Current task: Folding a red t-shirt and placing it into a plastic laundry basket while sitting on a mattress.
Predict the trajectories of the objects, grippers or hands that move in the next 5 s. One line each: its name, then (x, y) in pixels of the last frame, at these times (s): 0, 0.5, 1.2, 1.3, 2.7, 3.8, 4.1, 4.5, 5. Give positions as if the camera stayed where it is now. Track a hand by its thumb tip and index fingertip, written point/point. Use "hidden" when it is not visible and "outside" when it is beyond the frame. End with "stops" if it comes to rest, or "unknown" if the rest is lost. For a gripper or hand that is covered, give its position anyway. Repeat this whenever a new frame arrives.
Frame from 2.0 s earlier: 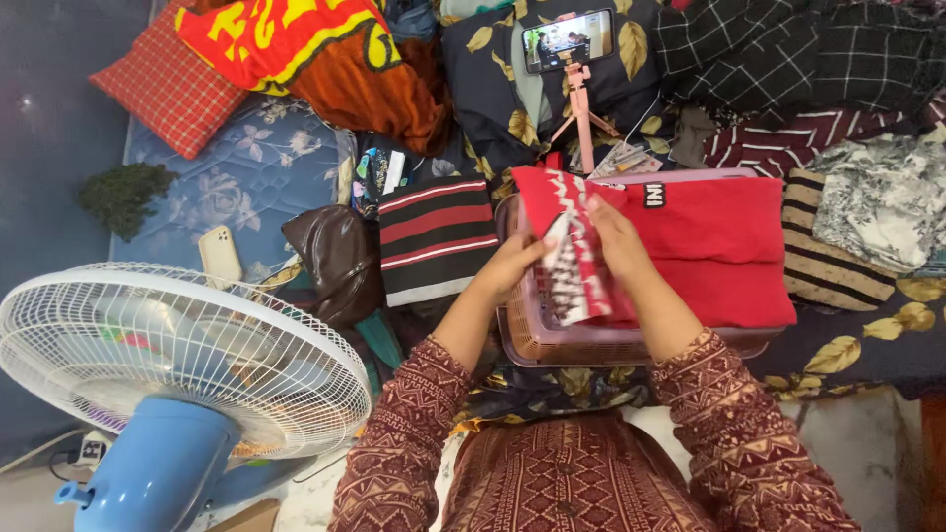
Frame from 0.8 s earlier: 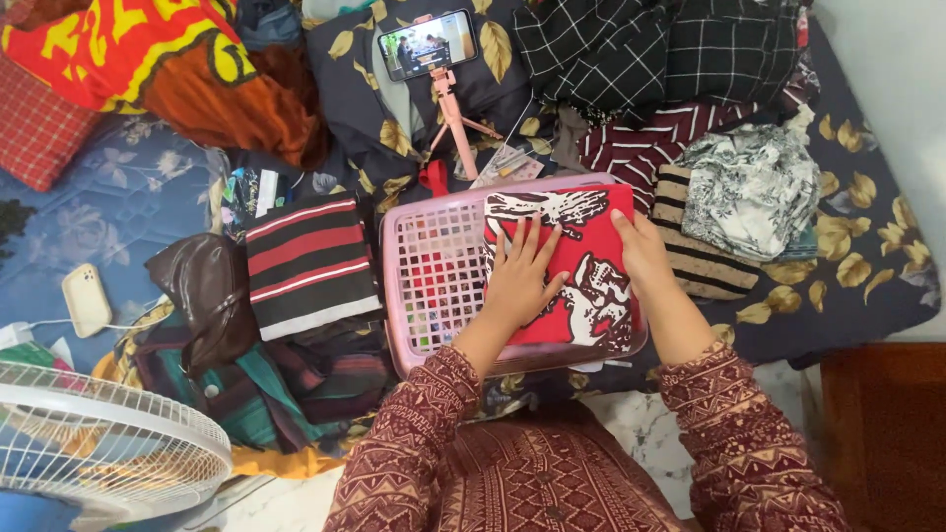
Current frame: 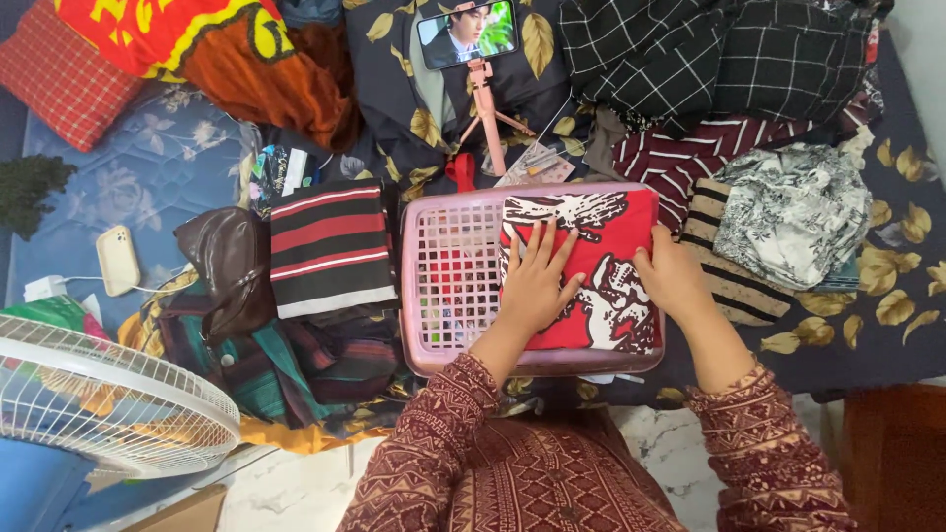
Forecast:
red t-shirt with black and white print: (581, 270) (583, 263) (577, 263) (579, 263) (579, 270) (549, 279) (545, 279) (543, 274) (549, 268)
left hand: (584, 276)/(573, 229) (586, 275)/(577, 228) (580, 281)/(567, 230) (572, 270)/(558, 220) (524, 221)/(522, 202) (482, 235)/(465, 240) (478, 239)/(456, 245) (477, 235)/(463, 226) (481, 221)/(473, 220)
right hand: (637, 247)/(652, 236) (642, 227)/(654, 220) (583, 245)/(621, 207) (584, 244)/(624, 206) (592, 247)/(622, 212) (588, 241)/(614, 218) (583, 241)/(606, 218) (588, 246)/(613, 220) (598, 237)/(615, 222)

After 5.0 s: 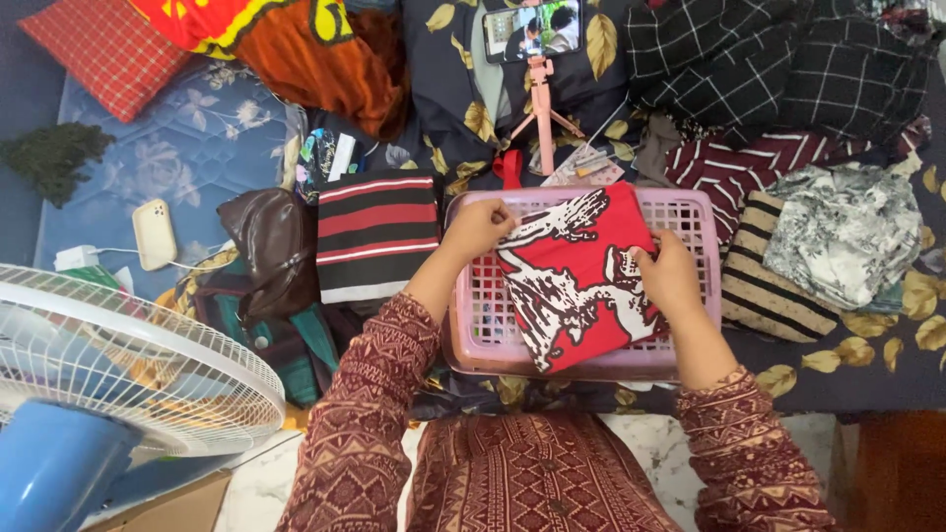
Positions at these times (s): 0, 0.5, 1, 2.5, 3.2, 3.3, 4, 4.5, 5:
red t-shirt with black and white print: (581, 275) (565, 227) (550, 240) (556, 265) (561, 262) stops
left hand: (516, 223)/(507, 222) (502, 263)/(496, 254) (485, 178)/(480, 177) (553, 273)/(543, 226) (536, 279)/(513, 236) (536, 278)/(511, 235) (531, 249)/(502, 208) (522, 247)/(484, 209) (532, 257)/(496, 210)
right hand: (634, 248)/(651, 233) (555, 174)/(552, 146) (597, 173)/(612, 169) (562, 247)/(563, 221) (567, 239)/(597, 195) (571, 236)/(602, 193) (574, 242)/(599, 206) (601, 224)/(623, 200) (610, 216)/(621, 198)

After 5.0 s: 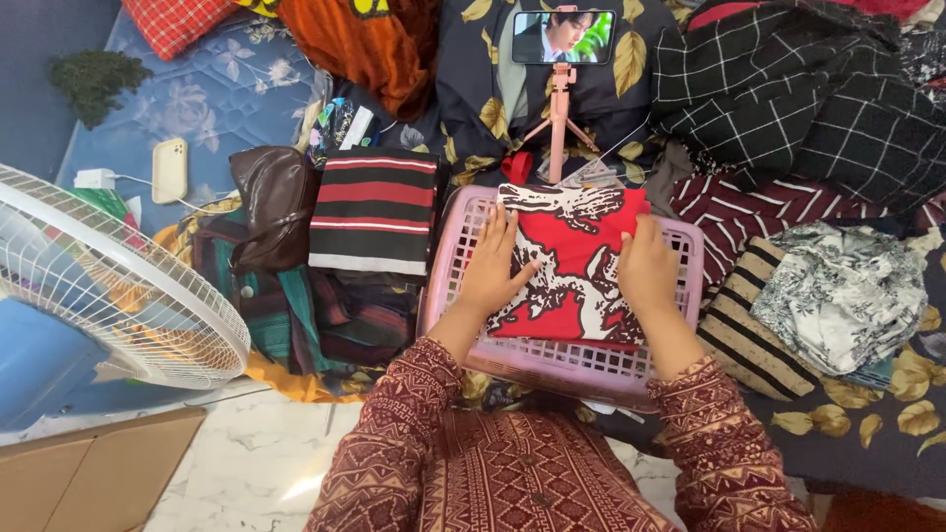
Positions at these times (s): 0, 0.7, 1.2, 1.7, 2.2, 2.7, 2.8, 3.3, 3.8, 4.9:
left hand: (539, 262)/(512, 209) (537, 250)/(509, 205) (539, 231)/(524, 182) (541, 232)/(523, 183) (507, 193)/(501, 182) (514, 194)/(505, 194) (514, 194)/(504, 193) (513, 194)/(503, 191) (512, 199)/(503, 194) (599, 190)/(590, 190)
right hand: (624, 235)/(638, 218) (571, 221)/(590, 187) (571, 216)/(592, 184) (572, 217)/(592, 185) (576, 222)/(596, 190) (578, 226)/(598, 194) (578, 226)/(597, 195) (577, 228)/(598, 196) (577, 229)/(597, 197) (579, 253)/(603, 217)

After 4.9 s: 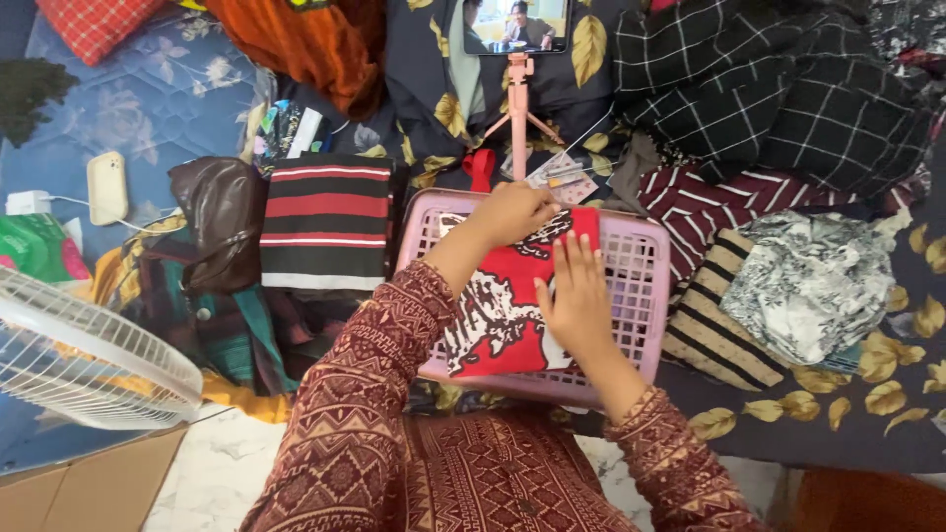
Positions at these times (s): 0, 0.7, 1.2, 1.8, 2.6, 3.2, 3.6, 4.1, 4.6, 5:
red t-shirt with black and white print: (520, 290) (521, 304) (527, 308) (521, 304) (509, 290) (512, 280) (502, 276) (504, 278) stops
left hand: (557, 208)/(548, 206) (574, 231)/(578, 220) (575, 236)/(575, 227) (456, 235)/(457, 224) (504, 253)/(504, 214) (478, 263)/(460, 223) (472, 263)/(457, 223) (497, 318)/(489, 270) (499, 320)/(491, 270) (491, 321)/(485, 280)
right hand: (537, 280)/(560, 242) (580, 249)/(590, 234) (586, 257)/(588, 244) (525, 266)/(556, 229) (508, 282)/(529, 246) (503, 275)/(516, 240) (503, 285)/(519, 246) (503, 309)/(514, 268) (505, 273)/(525, 234) (518, 229)/(537, 203)

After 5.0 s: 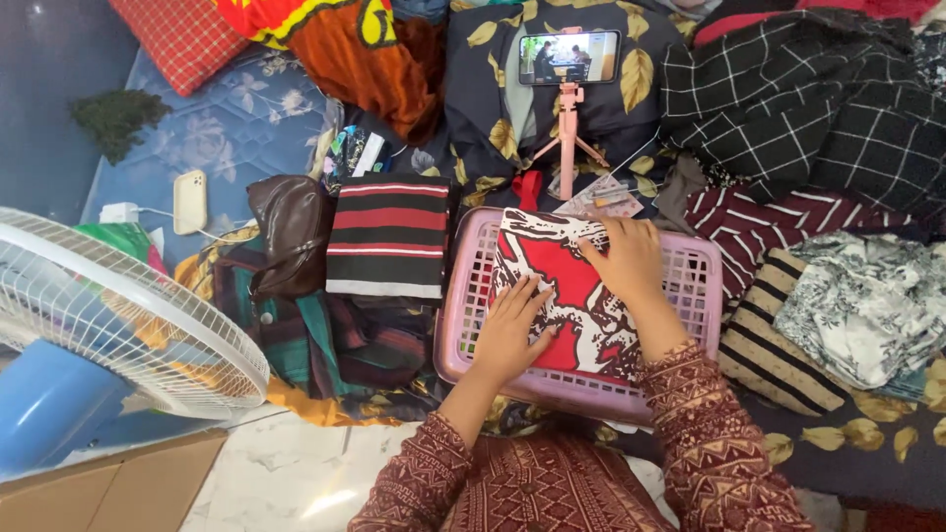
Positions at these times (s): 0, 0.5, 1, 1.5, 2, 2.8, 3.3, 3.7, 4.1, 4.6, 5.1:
red t-shirt with black and white print: (571, 293) (572, 292) (575, 305) (590, 302) (570, 294) (564, 293) (559, 295) (561, 297) (575, 289) (572, 287) (574, 274)
left hand: (553, 330)/(548, 290) (542, 329)/(545, 297) (519, 317)/(499, 277) (511, 253)/(494, 229) (558, 285)/(560, 257) (539, 269)/(504, 225) (497, 211)/(477, 186) (515, 237)/(500, 191) (554, 262)/(536, 221) (547, 269)/(521, 226) (564, 288)/(544, 239)
right hand: (581, 241)/(600, 216) (601, 242)/(614, 222) (627, 269)/(643, 252) (662, 316)/(693, 270) (559, 294)/(562, 257) (587, 254)/(631, 223) (633, 233)/(653, 215) (624, 239)/(641, 209) (570, 255)/(584, 219) (604, 272)/(639, 235) (580, 274)/(602, 243)

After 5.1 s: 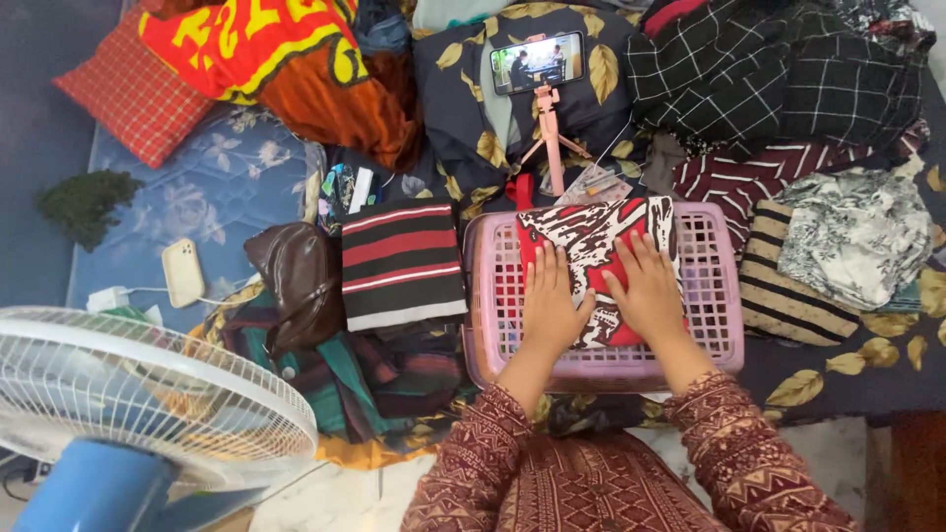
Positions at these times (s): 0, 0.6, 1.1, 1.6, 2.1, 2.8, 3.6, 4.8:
red t-shirt with black and white print: (599, 273) (598, 277) (602, 279) (606, 278) (605, 287) (601, 299) (618, 281) (648, 269)
left hand: (592, 289)/(562, 246) (573, 257)/(529, 216) (565, 273)/(549, 233) (560, 282)/(543, 247) (544, 283)/(523, 259) (554, 319)/(539, 300) (668, 293)/(654, 265) (535, 158)/(505, 109)
right hand: (605, 273)/(619, 239) (615, 270)/(646, 235) (618, 272)/(646, 238) (623, 272)/(646, 239) (643, 277)/(647, 252) (655, 284)/(651, 259) (714, 263)/(713, 243) (587, 74)/(601, 24)

